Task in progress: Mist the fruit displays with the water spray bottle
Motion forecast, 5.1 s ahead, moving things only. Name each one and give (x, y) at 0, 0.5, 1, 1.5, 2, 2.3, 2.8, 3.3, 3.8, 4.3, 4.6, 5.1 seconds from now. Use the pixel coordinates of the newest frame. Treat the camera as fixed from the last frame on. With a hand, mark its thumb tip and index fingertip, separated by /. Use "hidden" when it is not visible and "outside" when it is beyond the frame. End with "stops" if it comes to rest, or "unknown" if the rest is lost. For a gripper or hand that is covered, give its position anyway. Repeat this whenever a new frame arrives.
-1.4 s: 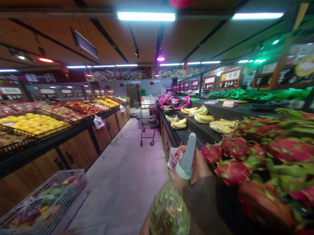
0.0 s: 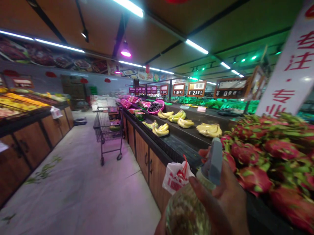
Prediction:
clear spray bottle with gray trigger: (193, 202) (188, 181) (199, 156) (194, 149) (169, 141) (156, 137) (137, 131) (125, 126) (128, 123) (129, 118) (122, 117) (111, 116)
right hand: (190, 172)/(204, 151) (187, 158)/(198, 142) (199, 136)/(208, 132) (192, 131)/(200, 128) (165, 124)/(173, 119) (150, 121)/(158, 117) (133, 118)/(140, 114) (121, 117)/(130, 112) (125, 113)/(131, 110) (128, 111)/(132, 108) (121, 110)/(126, 107) (108, 109)/(114, 107)

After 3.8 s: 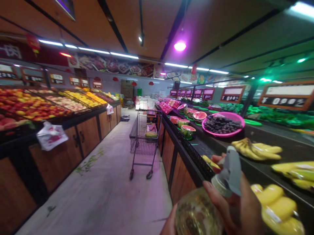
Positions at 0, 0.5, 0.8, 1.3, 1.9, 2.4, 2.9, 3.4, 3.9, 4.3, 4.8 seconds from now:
clear spray bottle with gray trigger: (206, 205) (196, 166) (177, 155) (153, 145) (148, 135) (153, 128) (147, 124) (131, 118) (124, 115) (125, 114) (132, 111)
left hand: (183, 210)/(196, 205) (188, 176)/(187, 170) (170, 179)/(174, 160) (142, 164)/(153, 150) (139, 148)/(148, 140) (146, 137)/(153, 132) (139, 132)/(148, 128) (124, 125)/(133, 122) (118, 121)/(127, 119) (120, 118)/(128, 117) (127, 115)/(134, 114)
right hand: (206, 176)/(215, 160) (196, 149)/(203, 140) (177, 139)/(187, 133) (151, 130)/(162, 127) (149, 126)/(158, 123) (154, 120)/(163, 117) (148, 116)/(155, 115) (132, 110)/(138, 109) (126, 109)/(132, 107) (127, 108)/(132, 106) (135, 107)/(138, 105)

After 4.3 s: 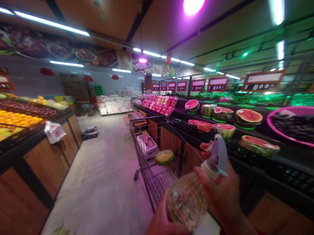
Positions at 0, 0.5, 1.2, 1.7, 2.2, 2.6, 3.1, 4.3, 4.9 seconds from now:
clear spray bottle with gray trigger: (194, 191) (178, 152) (158, 141) (133, 132) (125, 129) (127, 125) (134, 122) (119, 115) (116, 115)
left hand: outside/(186, 185) (172, 173)/(175, 153) (148, 157)/(160, 144) (123, 143)/(138, 135) (119, 139)/(130, 136) (123, 133)/(131, 130) (129, 130)/(136, 128) (117, 119)/(124, 122) (115, 119)/(120, 121)
right hand: (195, 163)/(204, 145) (181, 137)/(190, 127) (161, 126)/(171, 121) (135, 120)/(145, 115) (123, 116)/(134, 113) (126, 113)/(135, 111) (132, 111)/(139, 108) (117, 107)/(123, 105) (115, 108)/(119, 105)

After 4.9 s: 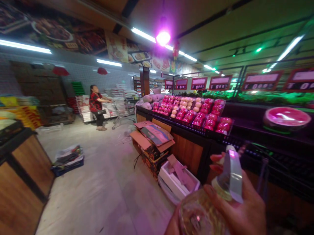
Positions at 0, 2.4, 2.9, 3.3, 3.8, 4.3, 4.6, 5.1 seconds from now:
clear spray bottle with gray trigger: (208, 207) (164, 121) (176, 118) (180, 117) (178, 115) (171, 111) (165, 111) (161, 110)
right hand: (204, 177)/(215, 158) (169, 115)/(177, 111) (179, 113)/(187, 110) (184, 111)/(193, 109) (182, 106)/(189, 104) (171, 102)/(177, 100) (165, 101)/(170, 99) (159, 102)/(164, 98)

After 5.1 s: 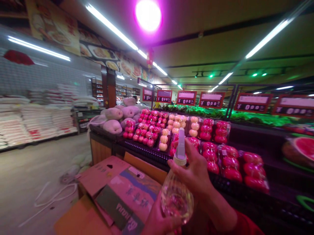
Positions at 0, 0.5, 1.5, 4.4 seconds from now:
clear spray bottle with gray trigger: (178, 187) (187, 200) (212, 220) (68, 166)
left hand: (185, 220)/(177, 193) outside/(179, 196) outside/(184, 211) (55, 176)/(72, 173)
right hand: (170, 158)/(176, 137) (183, 166)/(192, 146) (212, 192)/(217, 168) (64, 152)/(81, 142)

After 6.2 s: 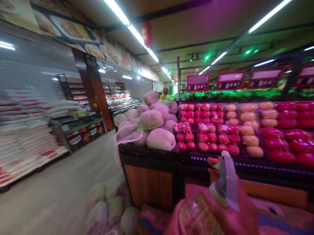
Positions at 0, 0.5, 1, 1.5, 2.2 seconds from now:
clear spray bottle with gray trigger: (204, 210) (155, 182) (128, 167) (112, 165) (130, 164)
left hand: (185, 217)/(191, 203) (146, 218)/(156, 176) (121, 192)/(137, 165) (117, 181)/(126, 172) (128, 185)/(141, 166)
right hand: (206, 186)/(215, 168) (155, 158)/(169, 144) (130, 147)/(142, 131) (102, 148)/(108, 130) (127, 143)/(135, 129)

